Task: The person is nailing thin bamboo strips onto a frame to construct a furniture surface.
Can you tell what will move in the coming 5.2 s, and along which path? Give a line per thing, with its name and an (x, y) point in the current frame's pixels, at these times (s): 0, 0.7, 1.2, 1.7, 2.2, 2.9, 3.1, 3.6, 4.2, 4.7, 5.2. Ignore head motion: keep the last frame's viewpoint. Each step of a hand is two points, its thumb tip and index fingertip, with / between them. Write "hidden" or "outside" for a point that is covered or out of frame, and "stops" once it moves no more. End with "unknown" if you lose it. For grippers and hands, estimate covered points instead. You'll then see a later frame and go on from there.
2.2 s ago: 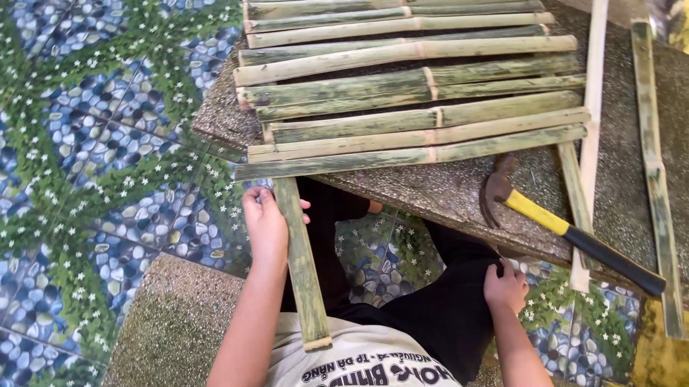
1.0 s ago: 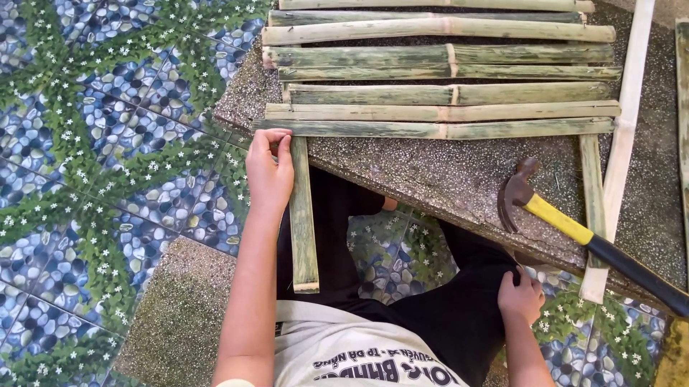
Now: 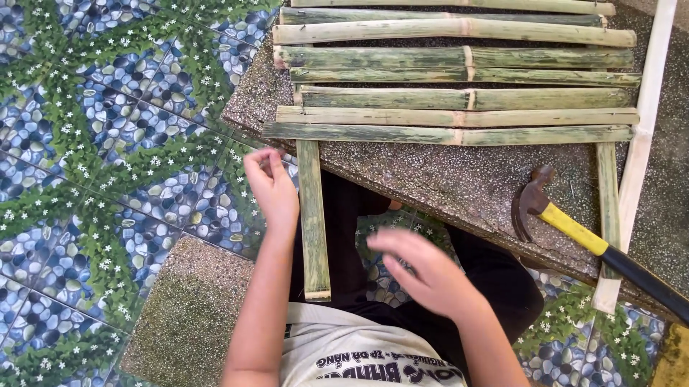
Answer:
claw hammer with yellow and black handle: (594, 244) (594, 244) (594, 244) (594, 244) (594, 244) (594, 244) (594, 244) (594, 244) (594, 244) (555, 235) (360, 206)
left hand: (272, 155)/(272, 152) (279, 166)/(280, 170) (297, 140)/(300, 137) (297, 144)/(305, 136) (298, 124)/(300, 123) (304, 125)/(304, 123) (303, 126)/(304, 125) (304, 128)/(304, 132) stops
right hand: (388, 260)/(367, 244) (310, 101)/(310, 69) (311, 102)/(309, 70) (311, 101)/(309, 70) (312, 101)/(310, 70) (313, 101)/(311, 71) (312, 101)/(310, 71) (312, 105)/(309, 75) (552, 217)/(571, 204) (546, 232)/(548, 241) (347, 188)/(342, 205)

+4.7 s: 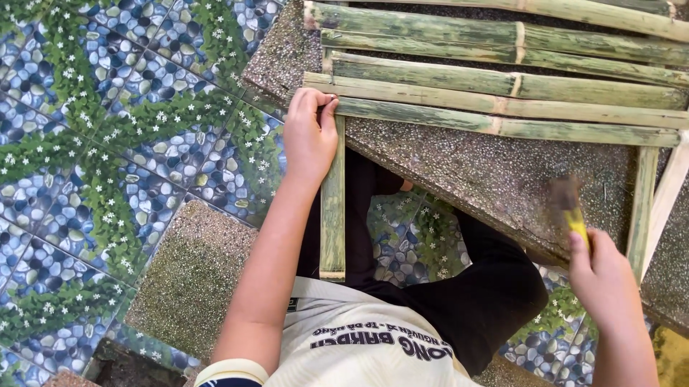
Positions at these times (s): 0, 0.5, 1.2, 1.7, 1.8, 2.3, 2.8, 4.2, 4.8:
claw hammer with yellow and black handle: (581, 239) (367, 185) (334, 159) (334, 155) (337, 156) (338, 156) (337, 154) (341, 157) (330, 158)
right hand: (574, 235)/(572, 243) (380, 173)/(371, 190) (353, 142)/(354, 159) (352, 141)/(353, 157) (353, 137)/(358, 160) (352, 139)/(357, 159) (357, 143)/(356, 161) (355, 140)/(359, 164) (350, 142)/(355, 163)

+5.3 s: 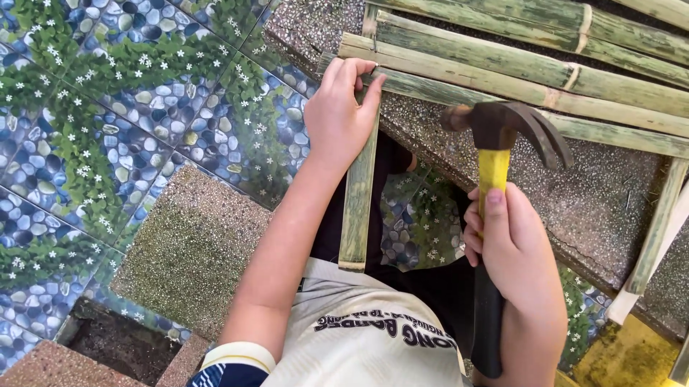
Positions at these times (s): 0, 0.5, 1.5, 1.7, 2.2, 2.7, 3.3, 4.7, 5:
claw hammer with yellow and black handle: (492, 220) (453, 212) (434, 168) (446, 165) (441, 157) (435, 168) (435, 163) (424, 161) (436, 163)
right hand: (490, 187)/(467, 203) (442, 170)/(427, 191) (417, 125)/(412, 152) (427, 123)/(418, 150) (422, 117)/(415, 144) (418, 123)/(410, 149) (420, 123)/(408, 139) (410, 119)/(404, 135) (421, 125)/(411, 135)

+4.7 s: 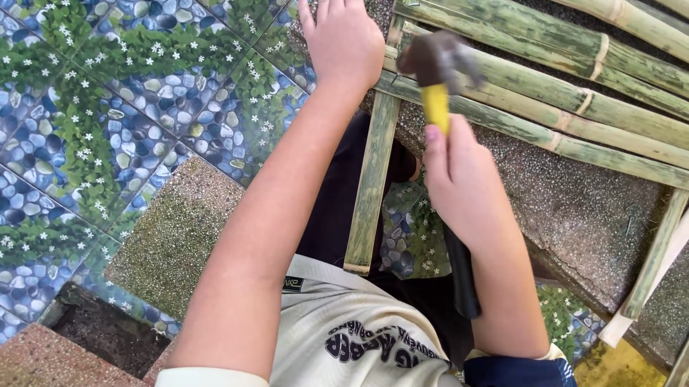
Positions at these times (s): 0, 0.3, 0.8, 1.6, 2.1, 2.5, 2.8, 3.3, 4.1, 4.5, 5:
claw hammer with yellow and black handle: (447, 172) (459, 175) (445, 178) (452, 188) (456, 179) (454, 176) (472, 181) (460, 183) (471, 186) (475, 180) (451, 172)
right hand: (437, 130)/(428, 145) (449, 136)/(435, 145) (435, 138)/(424, 155) (431, 138)/(427, 165) (447, 135)/(434, 144) (450, 132)/(432, 142) (467, 130)/(443, 151) (454, 130)/(435, 154) (448, 131)/(446, 168) (452, 128)/(450, 163) (435, 126)/(434, 157)

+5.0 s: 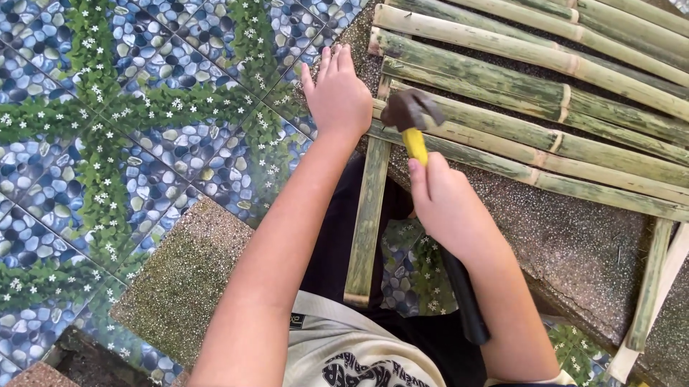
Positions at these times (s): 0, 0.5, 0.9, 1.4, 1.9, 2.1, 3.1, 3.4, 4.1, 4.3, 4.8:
claw hammer with yellow and black handle: (435, 202) (444, 216) (477, 282) (444, 300) (442, 288) (443, 285) (430, 227) (443, 221) (440, 225) (434, 231) (432, 233)
right hand: (418, 164)/(420, 190) (435, 178)/(413, 175) (475, 249)/(478, 269) (419, 246)/(437, 274) (458, 210)/(426, 242) (466, 212)/(428, 238) (426, 139)/(403, 172) (431, 133)/(415, 166) (438, 136)/(416, 176) (413, 151)/(405, 185) (416, 149)/(404, 184)

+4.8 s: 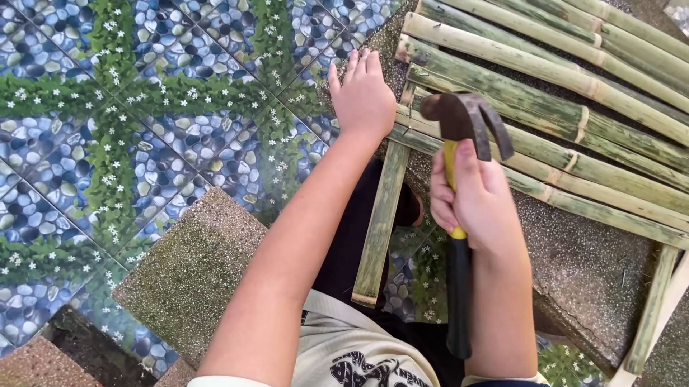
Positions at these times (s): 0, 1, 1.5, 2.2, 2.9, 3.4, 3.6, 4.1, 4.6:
claw hammer with yellow and black handle: (458, 226) (465, 214) (466, 212) (470, 224) (455, 224) (451, 217) (458, 226) (437, 212) (459, 231)
left hand: (374, 84)/(374, 52) (372, 83)/(372, 50) (372, 82)/(367, 43) (371, 84)/(366, 51) (374, 83)/(366, 48) (371, 84)/(373, 61) (371, 84)/(368, 53) (373, 84)/(373, 66) (369, 85)/(365, 54)
right hand: (450, 142)/(432, 177) (462, 133)/(437, 173) (449, 131)/(436, 173) (453, 136)/(440, 181) (443, 135)/(430, 180) (456, 138)/(437, 176) (454, 145)/(436, 186) (442, 139)/(425, 184) (458, 146)/(436, 188)

